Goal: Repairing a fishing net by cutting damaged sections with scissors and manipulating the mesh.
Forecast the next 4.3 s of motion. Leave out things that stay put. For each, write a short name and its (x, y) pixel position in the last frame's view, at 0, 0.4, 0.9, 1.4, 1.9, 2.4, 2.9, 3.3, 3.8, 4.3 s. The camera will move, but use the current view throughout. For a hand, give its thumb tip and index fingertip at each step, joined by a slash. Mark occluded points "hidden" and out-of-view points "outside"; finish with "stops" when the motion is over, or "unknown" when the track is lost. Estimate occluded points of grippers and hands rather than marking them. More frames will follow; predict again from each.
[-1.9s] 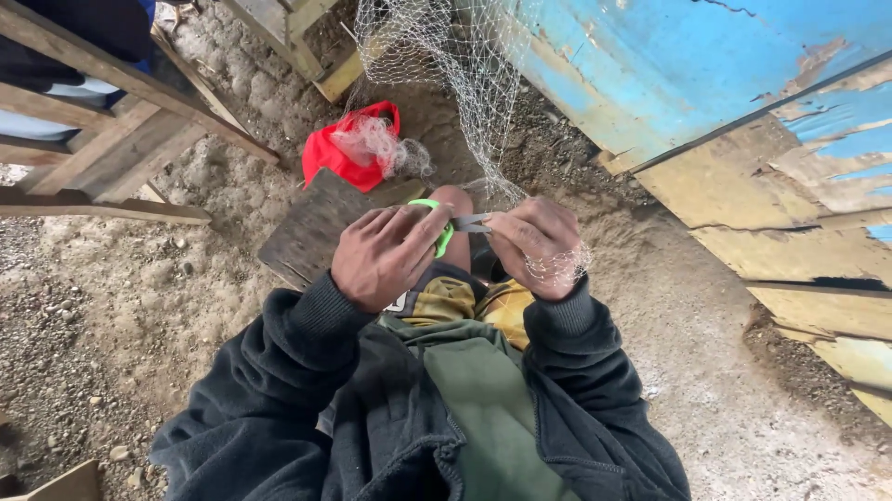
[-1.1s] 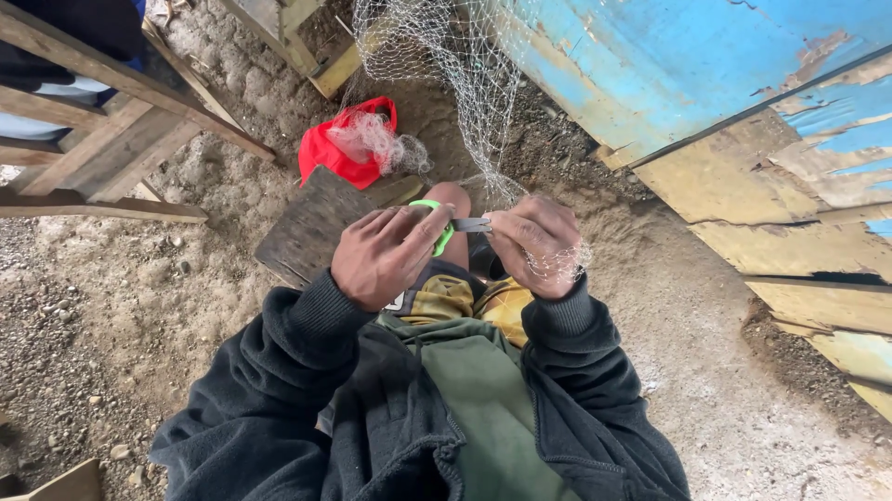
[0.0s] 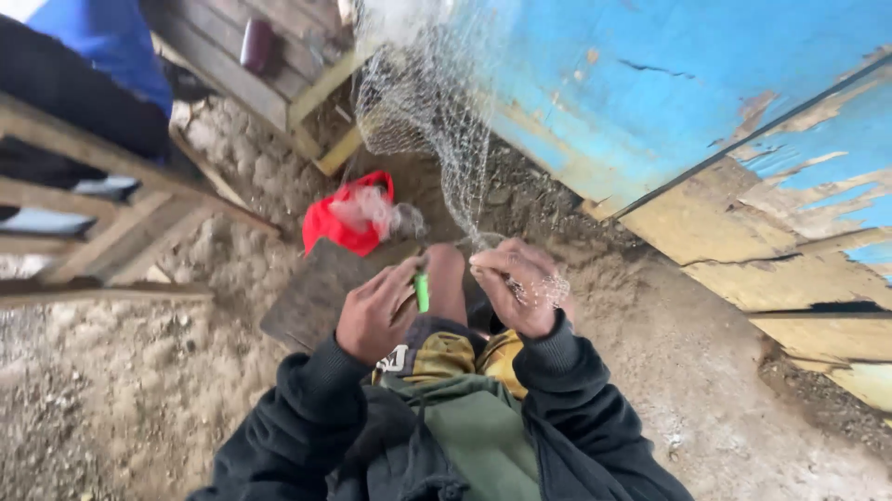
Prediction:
green-handled scissors: (421, 291) (454, 307) (445, 279) (449, 278) (447, 279) (468, 310) (620, 319) (661, 313) (611, 322) (592, 300)
white mesh fishing net: (429, 109) (451, 110) (444, 124) (446, 125) (443, 124) (482, 135) (577, 114) (642, 86) (678, 109) (614, 104)
left hand: (413, 290)/(421, 258) (457, 322)/(449, 274) (433, 290)/(450, 266) (435, 282)/(448, 261) (436, 284)/(448, 263) (474, 323)/(472, 293) (599, 318)/(639, 309) (637, 307)/(681, 302) (581, 323)/(632, 305) (573, 334)/(609, 298)
right hand: (481, 262)/(471, 257) (506, 258)/(493, 250) (483, 272)/(470, 263) (483, 271)/(468, 263) (484, 274)/(471, 264) (575, 276)/(572, 270) (667, 315)/(651, 298) (694, 325)/(684, 312) (742, 343)/(742, 335) (667, 333)/(663, 318)

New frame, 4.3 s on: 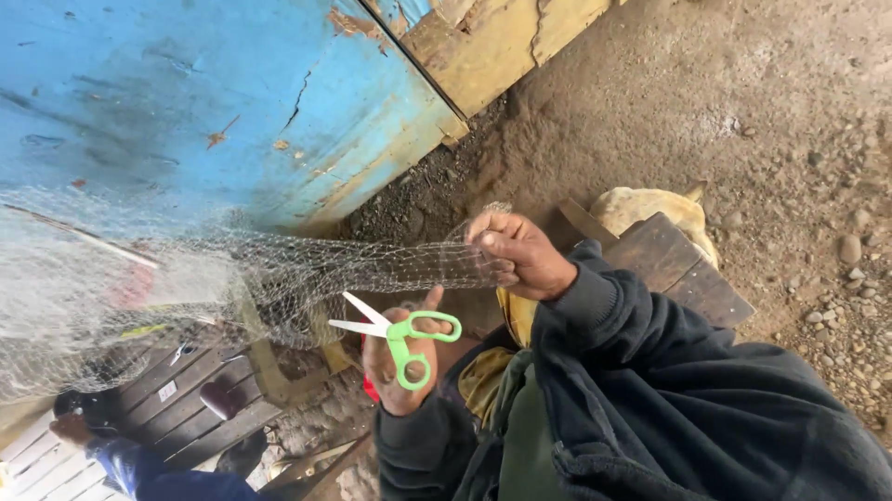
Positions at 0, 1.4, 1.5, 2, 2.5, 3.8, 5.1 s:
green-handled scissors: (397, 334) (444, 349) (449, 348) (456, 350) (474, 356) (463, 345) (465, 356)
white mesh fishing net: (223, 285) (271, 312) (277, 314) (249, 316) (251, 299) stops
left hand: (421, 363)/(405, 313) (464, 375)/(433, 322) (467, 373)/(439, 323) (485, 367)/(466, 348) (498, 365)/(474, 336) (454, 353)/(453, 327) (459, 355)/(457, 329)
right hand: (482, 240)/(467, 239) (502, 317)/(475, 298) (492, 326)/(480, 309) (492, 305)/(488, 306) (488, 303)/(472, 293) (480, 314)/(475, 314) (477, 313)/(475, 316)

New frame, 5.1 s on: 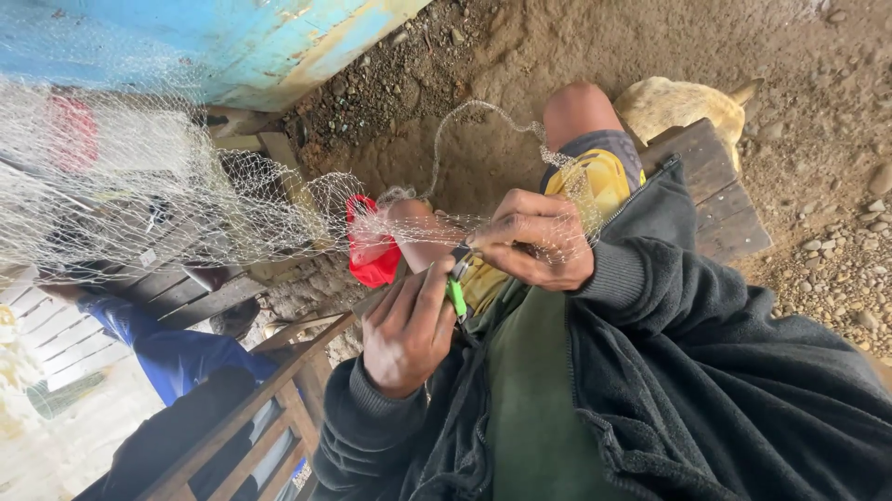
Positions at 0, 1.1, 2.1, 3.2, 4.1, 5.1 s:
green-handled scissors: (456, 285) (499, 318) (501, 320) (533, 299) (529, 290) (511, 333)
white mesh fishing net: (181, 209) (196, 220) (239, 222) (297, 181) (294, 183) (272, 225)
left hand: (449, 283)/(450, 255) (503, 357)/(517, 302) (507, 354)/(519, 298) (539, 339)/(553, 303) (537, 321)/(541, 295) (516, 375)/(528, 324)
right hand: (475, 241)/(473, 244) (497, 240)/(490, 233) (506, 237)/(504, 229) (574, 215)/(576, 203) (578, 216)/(581, 209) (550, 244)/(536, 225)

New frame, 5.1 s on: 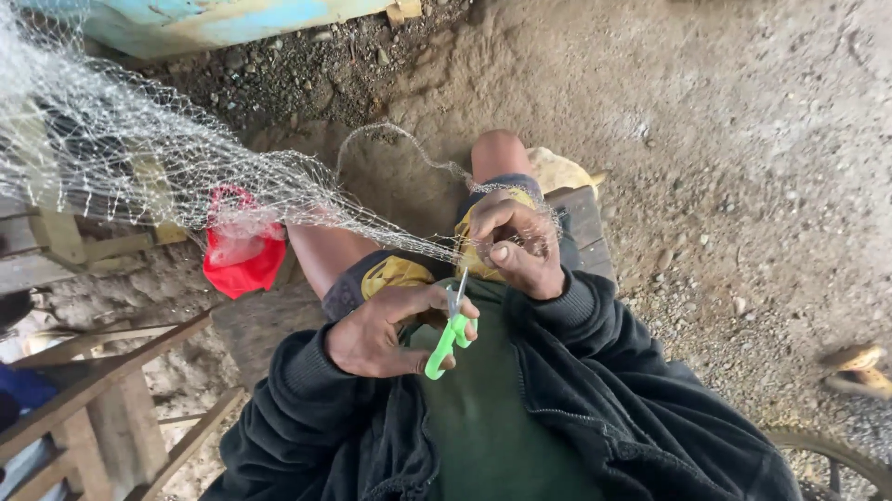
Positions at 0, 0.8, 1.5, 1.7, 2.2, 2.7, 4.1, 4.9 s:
green-handled scissors: (453, 326) (428, 305) (453, 301) (454, 292) (444, 266) (447, 245) (449, 245) (462, 310)
white mesh fishing net: (174, 160) (149, 161) (158, 136) (152, 125) (120, 98) (116, 79) (84, 80) (97, 77)
left hand: (454, 368)/(472, 317) (437, 345)/(447, 287) (460, 338)/(470, 285) (459, 326)/(467, 272) (427, 285)/(445, 235) (432, 267)/(446, 220) (426, 255)/(444, 222) (462, 351)/(479, 296)
right hand: (496, 245)/(480, 228) (486, 255)/(476, 261) (489, 231)/(486, 225) (495, 226)/(490, 221) (497, 222)/(491, 216) (506, 227)/(488, 216) (479, 220)/(479, 212) (494, 222)/(483, 212)

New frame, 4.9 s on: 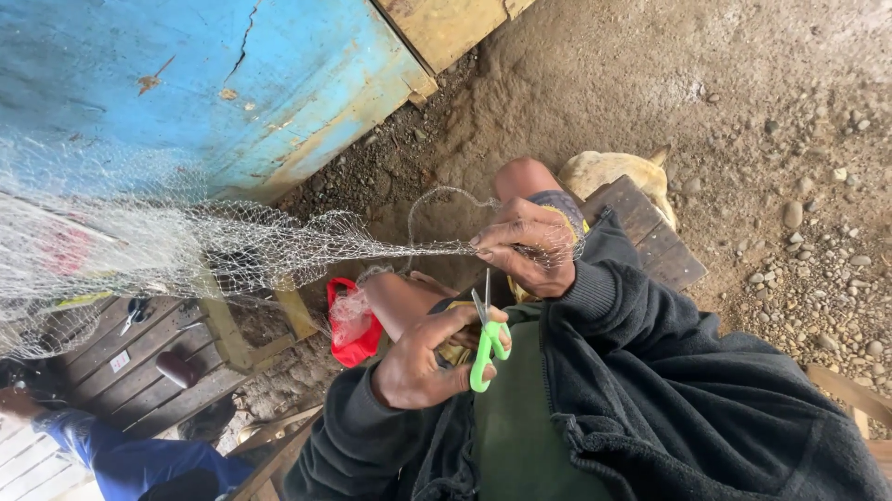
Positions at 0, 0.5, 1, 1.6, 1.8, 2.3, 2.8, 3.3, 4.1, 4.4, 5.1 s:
green-handled scissors: (488, 334) (490, 324) (480, 322) (493, 326) (490, 321) (491, 315) stops
white mesh fishing net: (181, 250) (186, 257) (195, 257) (204, 258) (201, 258) (206, 256) (206, 258) stops
left hand: (494, 371)/(504, 317) (495, 362)/(511, 309) (487, 363)/(497, 310) (498, 365)/(513, 316) (494, 362)/(514, 312) (495, 354)/(517, 305) (493, 351)/(515, 303) stops
right hand: (485, 249)/(477, 243) (492, 249)/(490, 231) (492, 235)/(477, 231) (485, 249)/(488, 212) (483, 253)/(492, 213) (487, 252)/(499, 227) (493, 253)/(505, 228) (491, 248)/(501, 255) stops

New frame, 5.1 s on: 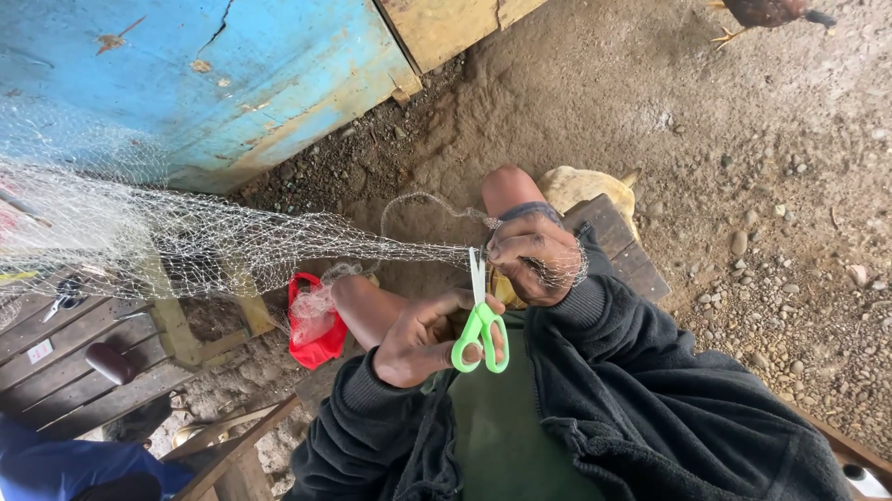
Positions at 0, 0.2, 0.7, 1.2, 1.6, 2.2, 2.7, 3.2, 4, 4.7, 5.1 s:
green-handled scissors: (481, 315) (482, 315) (483, 315) (481, 331) (484, 323) (481, 316) (333, 358) (377, 403) (328, 430) stops
white mesh fishing net: (181, 242) (181, 243) (180, 239) (180, 241) (182, 241) (182, 239) (326, 207) (284, 215) (197, 249) (194, 291) (163, 315)
left hand: (481, 351)/(505, 307) (482, 352)/(505, 308) (483, 349)/(506, 308) (484, 367)/(505, 322) (485, 361)/(510, 321) (486, 354)/(510, 314) (370, 351)/(346, 345) (396, 387)/(376, 391) (344, 271)/(352, 259) (349, 304)/(365, 292) (324, 327)/(336, 318)
right hand: (492, 258)/(493, 256) (496, 261)/(495, 258) (496, 259)/(500, 260) (493, 258)/(498, 262) (491, 261)/(496, 265) (490, 263)/(495, 265) (524, 199)/(521, 197) (493, 208)/(497, 205) (439, 222)/(438, 220) (423, 256)/(409, 248) (341, 313)/(333, 307)

